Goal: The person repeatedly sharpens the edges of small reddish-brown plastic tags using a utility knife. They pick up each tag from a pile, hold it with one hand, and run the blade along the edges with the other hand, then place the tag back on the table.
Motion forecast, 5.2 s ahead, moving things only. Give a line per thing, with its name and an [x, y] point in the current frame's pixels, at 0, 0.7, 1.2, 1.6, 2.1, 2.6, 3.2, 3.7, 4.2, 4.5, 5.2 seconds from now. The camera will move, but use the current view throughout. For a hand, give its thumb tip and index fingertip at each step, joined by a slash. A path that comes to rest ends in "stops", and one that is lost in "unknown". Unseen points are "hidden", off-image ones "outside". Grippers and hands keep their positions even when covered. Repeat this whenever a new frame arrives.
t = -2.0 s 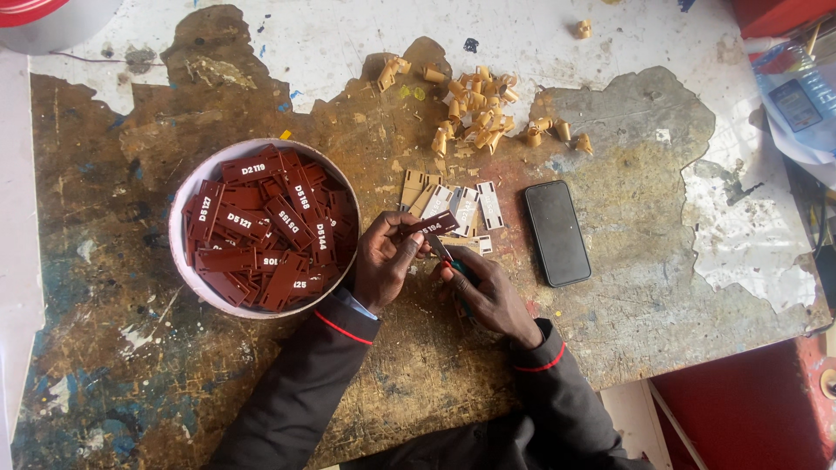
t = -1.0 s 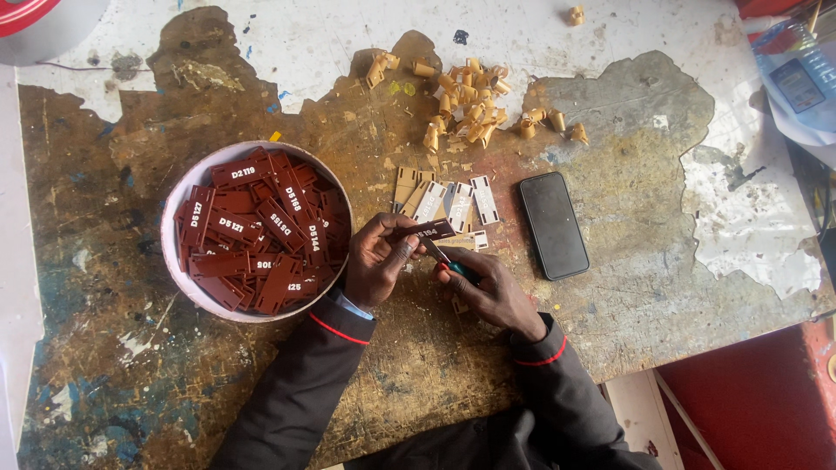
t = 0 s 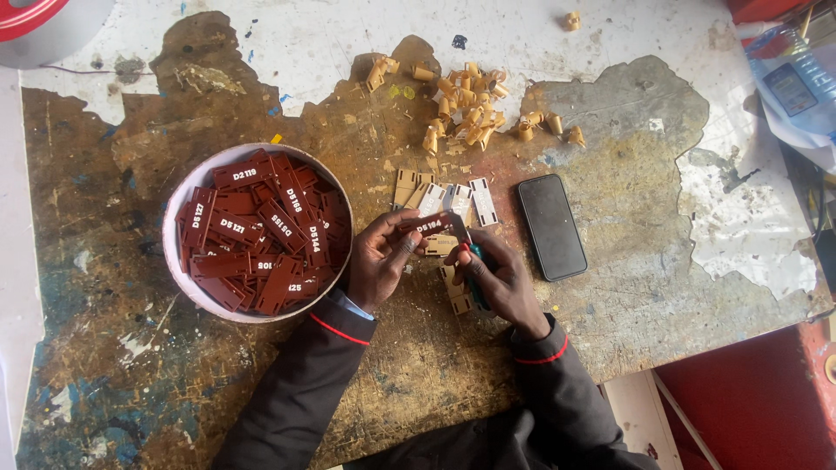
teal and red utility knife: [470, 258] [485, 244] [489, 244] [504, 246] [478, 266] [465, 266] [451, 262] stops
reddish-brown tag marked D5 194: [431, 226] [443, 248] [447, 247] [462, 237] [438, 247] [417, 241] stops
left hand: [418, 234]/[418, 211] [413, 228]/[431, 220] [409, 226]/[417, 227] [419, 232]/[425, 234] [437, 252]/[419, 240] [413, 232]/[423, 217] [420, 234]/[423, 235] stops
right hand: [459, 253]/[449, 234] [463, 252]/[470, 224] [466, 251]/[473, 224] [483, 239]/[495, 215] [449, 273]/[461, 241] [442, 273]/[448, 234] [440, 272]/[434, 244] stops

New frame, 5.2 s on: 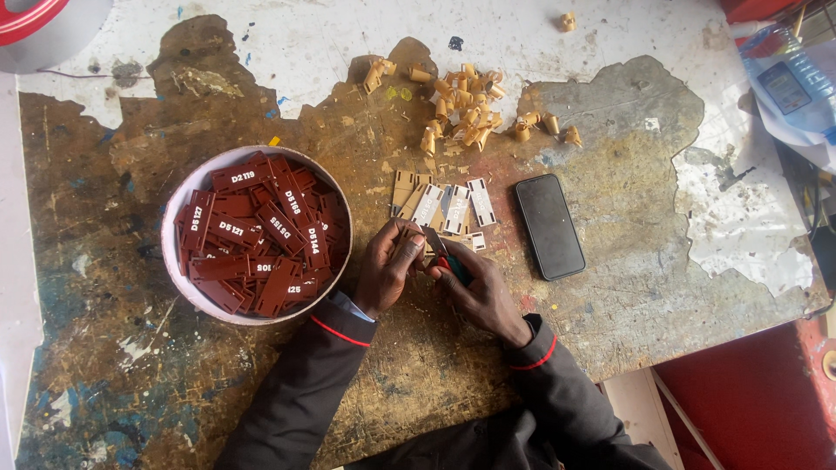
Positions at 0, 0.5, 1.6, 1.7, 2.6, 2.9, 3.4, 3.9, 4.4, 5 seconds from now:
teal and red utility knife: [449, 262] [449, 261] [446, 265] [447, 265] [449, 264] [450, 260] [448, 264] [449, 267] [450, 269] [472, 257]
left hand: [420, 236]/[423, 240] [420, 236]/[422, 240] [418, 237]/[422, 242] [419, 236]/[422, 242] [424, 238]/[427, 238] [421, 233]/[426, 230] [419, 234]/[426, 234] [420, 237]/[432, 223] [420, 238]/[422, 240] [428, 241]/[431, 245]
right hand: [435, 270]/[431, 244] [434, 266]/[430, 241] [427, 272]/[427, 234] [428, 272]/[424, 238] [431, 271]/[427, 251] [438, 263]/[434, 249] [431, 271]/[429, 249] [430, 273]/[427, 252] [434, 280]/[426, 254] [454, 265]/[452, 237]

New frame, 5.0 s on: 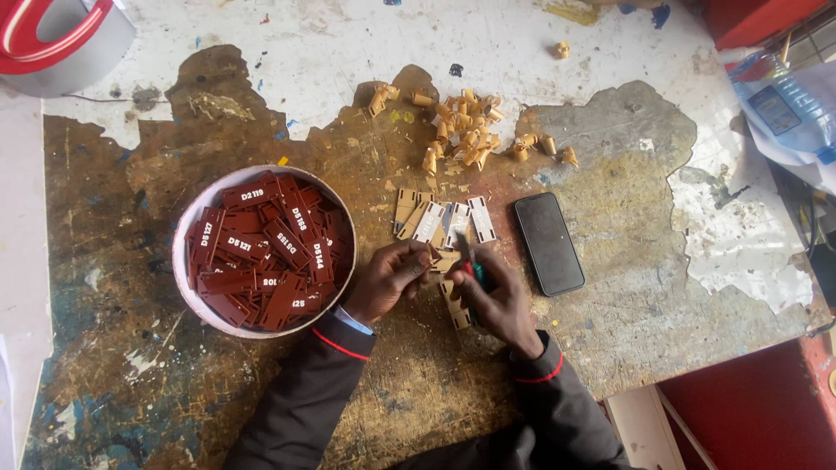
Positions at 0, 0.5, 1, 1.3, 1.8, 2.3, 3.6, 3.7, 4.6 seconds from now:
teal and red utility knife: [472, 269] [488, 261] [481, 282] [475, 282] [483, 272] [459, 230] [505, 213] [505, 211] [493, 212]
reddish-brown tag marked D5 194: [426, 258] [436, 273] [449, 272] [449, 272] [455, 262] [431, 237] [466, 210] [468, 208] [230, 291]
tan backing paper strip: hidden hidden hidden hidden [441, 268] [417, 254] stops
left hand: [429, 254]/[431, 257] [448, 280]/[434, 245] [457, 278]/[441, 274] [447, 271]/[439, 275] [447, 274]/[438, 280] [425, 262]/[421, 273] [417, 255]/[419, 261] [420, 253]/[419, 256] [420, 252]/[422, 253]
right hand: [454, 277]/[452, 249] [465, 263]/[474, 236] [459, 276]/[475, 250] [451, 280]/[465, 252] [462, 267]/[472, 243] [443, 229]/[446, 202] [487, 203]/[497, 185] [486, 204]/[495, 186] [475, 205]/[482, 181]

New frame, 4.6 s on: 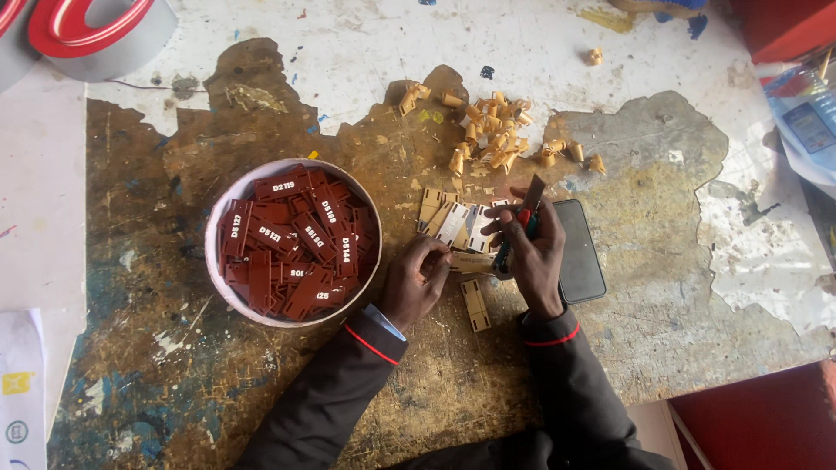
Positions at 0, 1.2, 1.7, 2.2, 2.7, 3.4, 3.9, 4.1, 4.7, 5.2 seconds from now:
teal and red utility knife: [524, 221] [547, 223] [545, 232] [506, 228] [484, 229] [471, 237] [455, 240] [457, 238] [474, 246] [460, 272]
reddish-brown tag with pale paper backing: [452, 225] [454, 225] [450, 225] [450, 243] [444, 250] [442, 245] [434, 235] [434, 236] [428, 251] [428, 258]
tan backing paper strip: [438, 260] [561, 127] stops
left hand: [447, 256]/[449, 256] [444, 249]/[446, 238] [453, 261]/[453, 245] [438, 263]/[450, 235] [449, 259]/[448, 225] [424, 257]/[448, 234] [421, 245]/[434, 222] [430, 242]/[438, 226] [426, 242]/[430, 238] [431, 243]/[440, 247]
right hand: [507, 212]/[514, 189] [518, 212]/[530, 181] [524, 216]/[539, 194] [485, 225]/[495, 198] [468, 235]/[473, 205] [460, 238]/[465, 210] [441, 249]/[445, 215] [443, 251]/[445, 214] [471, 237]/[456, 219] [442, 252]/[441, 269]

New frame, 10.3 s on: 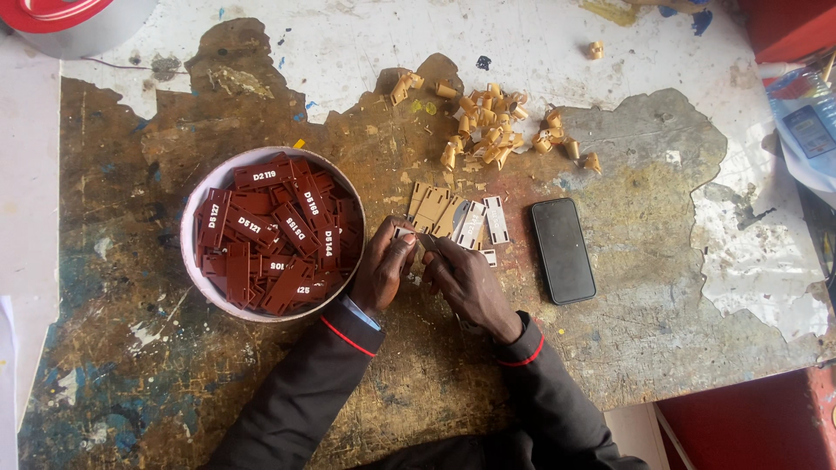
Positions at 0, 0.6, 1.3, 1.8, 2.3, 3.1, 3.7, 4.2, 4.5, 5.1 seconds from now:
teal and red utility knife: [438, 262] [438, 263] [439, 263] [440, 261] [442, 262] [453, 251] [452, 256] [448, 263] [450, 266] [458, 268]
reddish-brown tag with pale paper backing: [408, 247] [408, 247] [408, 248] [408, 249] [406, 248] [412, 244] [428, 251] [425, 252] [423, 247] [422, 246]
left hand: [410, 235]/[417, 243] [412, 235]/[418, 243] [413, 237]/[418, 244] [409, 241]/[421, 236] [406, 246]/[414, 224] [418, 255]/[424, 208] [429, 270]/[438, 209] [430, 267]/[441, 225] [432, 262]/[438, 218] [426, 259]/[425, 207]
right hand: [428, 254]/[428, 271] [425, 255]/[429, 273] [427, 259]/[429, 274] [424, 262]/[424, 278] [427, 270]/[426, 281] [444, 253]/[446, 258] [441, 253]/[441, 247] [435, 256]/[440, 254] stops

